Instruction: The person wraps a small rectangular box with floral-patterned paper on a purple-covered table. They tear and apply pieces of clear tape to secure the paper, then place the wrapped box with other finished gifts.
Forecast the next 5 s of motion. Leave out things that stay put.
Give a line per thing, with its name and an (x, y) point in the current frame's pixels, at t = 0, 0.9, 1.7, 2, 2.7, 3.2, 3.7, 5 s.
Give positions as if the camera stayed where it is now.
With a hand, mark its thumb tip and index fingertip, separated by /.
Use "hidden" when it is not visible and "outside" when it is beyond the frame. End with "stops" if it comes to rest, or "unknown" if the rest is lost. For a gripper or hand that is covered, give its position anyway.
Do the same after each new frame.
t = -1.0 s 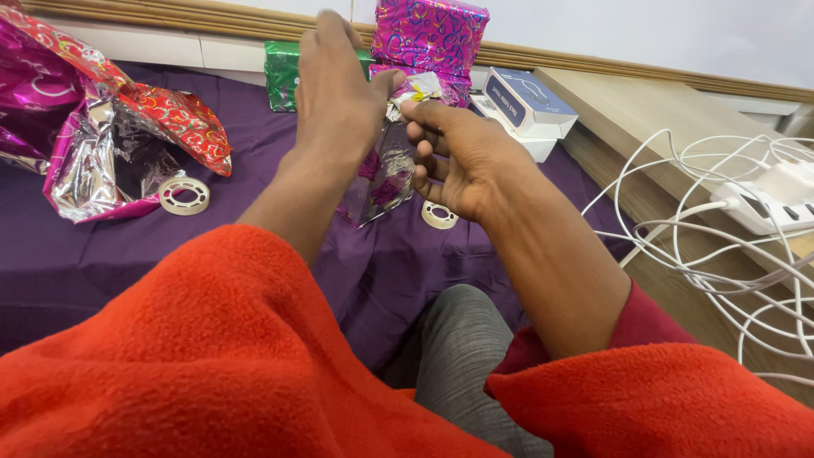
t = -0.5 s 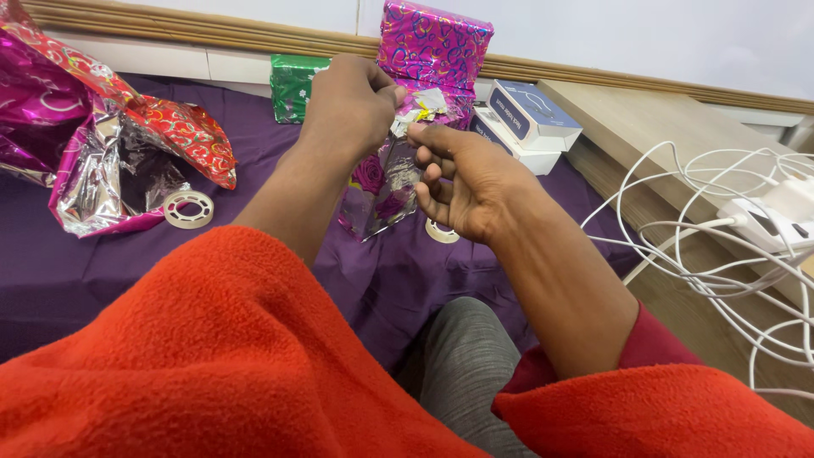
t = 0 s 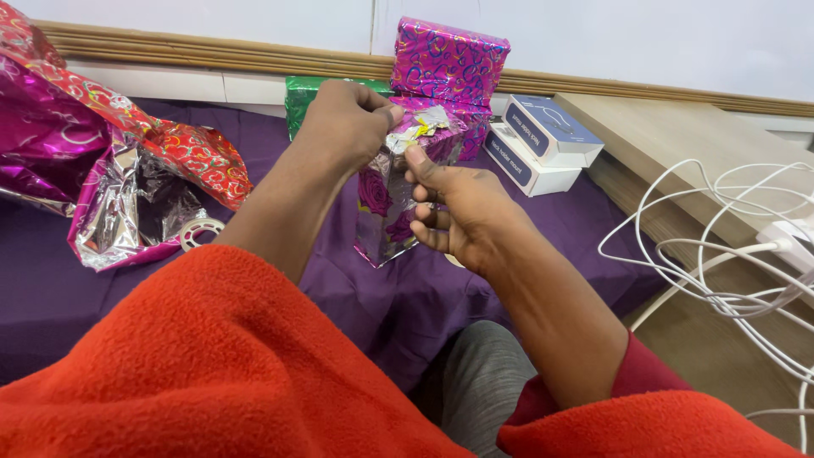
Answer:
box wrapped in silver floral paper: (394, 193) (415, 182) (434, 200) (433, 208) (393, 244) (379, 268) (386, 265) (386, 265)
left hand: (401, 111)/(389, 116) (395, 101)/(387, 123) (425, 163)/(407, 112) (421, 176)/(414, 113) (345, 163)/(318, 156) (311, 245)/(314, 235) (327, 223)/(332, 206) (396, 24)/(390, 5)
right hand: (412, 152)/(414, 183) (443, 138)/(449, 171) (436, 195)/(440, 135) (440, 189)/(445, 131) (418, 199)/(433, 200) (395, 240)/(409, 219) (448, 230)/(465, 206) (464, 20)/(460, 16)

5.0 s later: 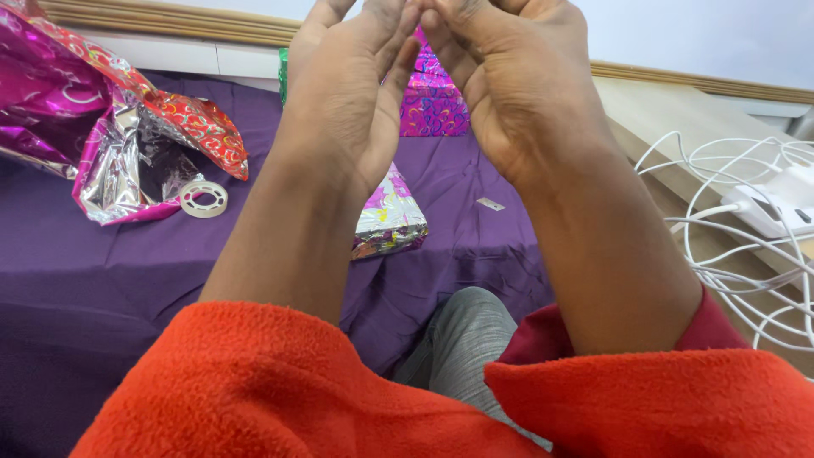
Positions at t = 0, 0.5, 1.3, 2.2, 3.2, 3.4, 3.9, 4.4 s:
box wrapped in silver floral paper: (385, 214) (385, 214) (385, 214) (369, 189) (394, 196) (394, 192) (392, 233) (392, 233)
small clear tape roll: hidden outside (447, 203) (484, 164) stops
clear tape roll with white spoked core: (203, 198) (203, 198) (203, 198) (203, 198) (203, 198) (209, 196) (220, 186) (356, 191)
left hand: outside (398, 3)/outside (315, 183)/(311, 173) (325, 223)/(311, 200) (257, 225)/(238, 191) (234, 218)/(205, 193) (243, 185)/(217, 187) (373, 175)/(363, 171)
right hand: outside outside (456, 182)/(450, 187) (350, 223)/(363, 189) (368, 238)/(405, 191) (365, 227)/(404, 186) (375, 156)/(398, 130) (378, 158)/(370, 147)

